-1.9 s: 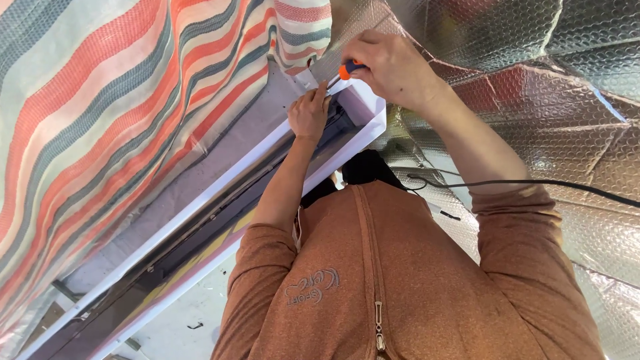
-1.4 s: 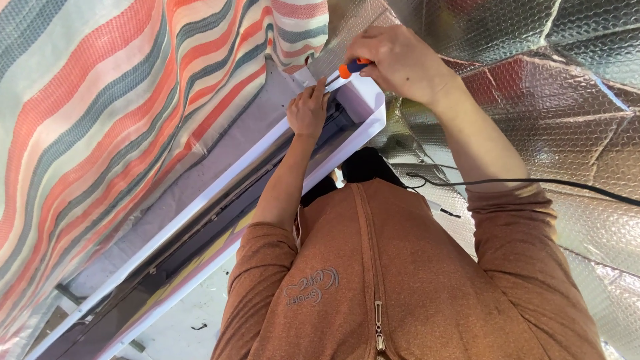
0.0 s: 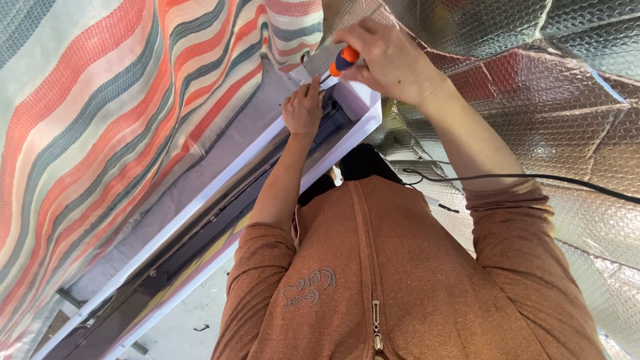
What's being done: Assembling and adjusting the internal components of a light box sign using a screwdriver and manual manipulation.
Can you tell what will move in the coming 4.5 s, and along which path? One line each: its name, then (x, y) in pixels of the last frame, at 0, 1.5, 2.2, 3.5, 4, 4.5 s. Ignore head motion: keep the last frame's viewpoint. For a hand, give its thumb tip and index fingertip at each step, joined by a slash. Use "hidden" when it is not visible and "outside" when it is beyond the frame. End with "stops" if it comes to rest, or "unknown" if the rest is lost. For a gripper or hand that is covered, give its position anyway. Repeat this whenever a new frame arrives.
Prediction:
orange and blue screwdriver: (336, 69) (335, 69) (333, 72) (329, 71) (328, 76) (360, 60)
left hand: (321, 91)/(315, 75) (319, 91)/(315, 76) (320, 91)/(315, 75) (319, 93)/(314, 77) (318, 94)/(314, 79) (311, 121)/(307, 97)
right hand: (345, 73)/(339, 37) (338, 74)/(340, 48) (341, 74)/(336, 62) (333, 77)/(330, 54) (333, 82)/(331, 70) (351, 68)/(362, 45)

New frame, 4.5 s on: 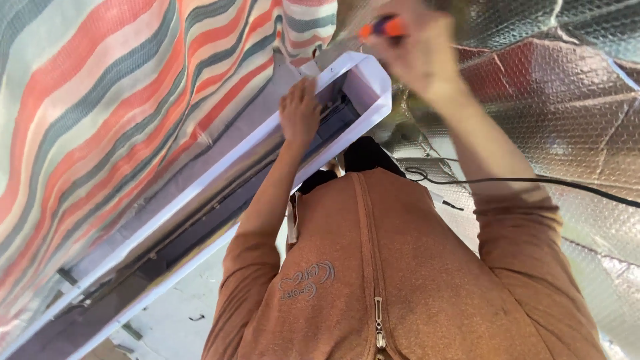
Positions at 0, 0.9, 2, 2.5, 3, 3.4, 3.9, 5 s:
orange and blue screwdriver: (368, 31) (314, 116) (289, 96) (280, 100) (283, 104) (283, 106) (275, 103) (289, 97)
left hand: (315, 105)/(312, 79) (277, 193)/(271, 181) (276, 126)/(271, 119) (274, 125)/(266, 116) (269, 146)/(275, 119) (268, 159)/(266, 148) (263, 138)/(256, 131) (280, 121)/(270, 113)
right hand: (359, 39)/(370, 16) (313, 132)/(318, 126) (287, 114)/(287, 104) (279, 113)/(280, 106) (284, 116)/(286, 110) (283, 122)/(278, 110) (274, 111)/(272, 112) (289, 113)/(285, 103)

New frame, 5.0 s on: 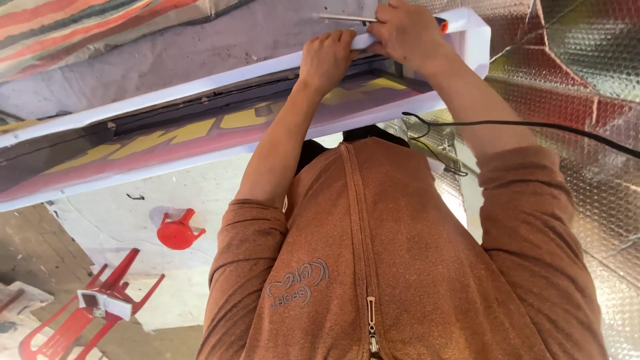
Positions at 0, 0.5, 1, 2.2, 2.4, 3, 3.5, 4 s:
orange and blue screwdriver: (386, 22) (425, 11) hidden (387, 12) (388, 14) (339, 20) (343, 22) (343, 24)
left hand: (353, 47)/(346, 33) (372, 38)/(366, 19) (359, 36)/(351, 19) (363, 32)/(345, 23) (334, 46)/(326, 10) (300, 50)/(292, 37) (311, 45)/(302, 31) (303, 55)/(292, 22)
right hand: (374, 45)/(376, 29) (396, 31)/(399, 18) unknown

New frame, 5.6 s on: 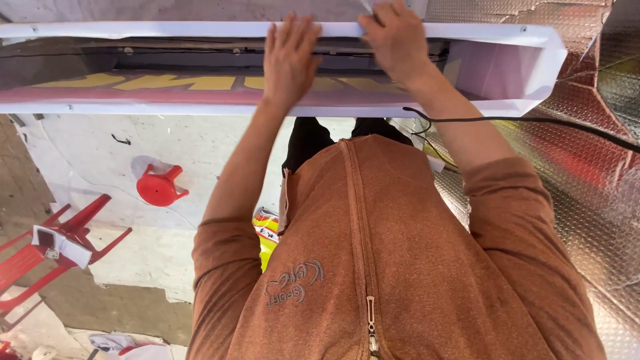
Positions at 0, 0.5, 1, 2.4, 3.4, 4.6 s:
orange and blue screwdriver: (385, 24) (443, 22) (451, 30) (431, 27) (405, 21) hidden
left hand: (317, 54)/(318, 24) (359, 39)/(354, 16) (400, 34)/(393, 23) (370, 33)/(372, 17) (354, 25)/(352, 13) (333, 17)/outside
right hand: (364, 33)/(366, 21) (422, 29)/(420, 21) (419, 29)/(432, 17) (404, 32)/(426, 19) (376, 23)/(390, 15) unknown

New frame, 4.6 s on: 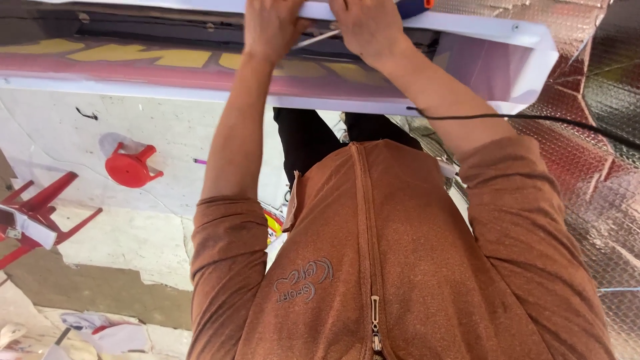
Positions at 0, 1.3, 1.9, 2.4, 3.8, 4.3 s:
orange and blue screwdriver: hidden (393, 51) (371, 52) (362, 55) (324, 40) (321, 49)
left hand: (304, 19)/(300, 1) (326, 48)/(320, 34) (294, 48)/(289, 31) (254, 49)/(249, 33) (273, 45)/(265, 33) (265, 44)/(266, 33)

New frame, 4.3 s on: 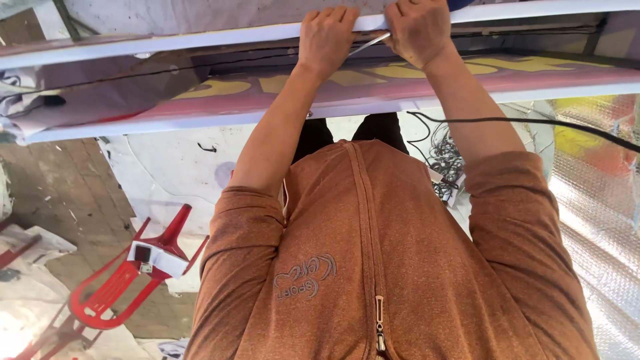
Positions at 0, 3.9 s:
left hand: (348, 25)/(352, 13) (342, 24)/(337, 4)
right hand: (373, 24)/(394, 15) (385, 18)/(373, 5)

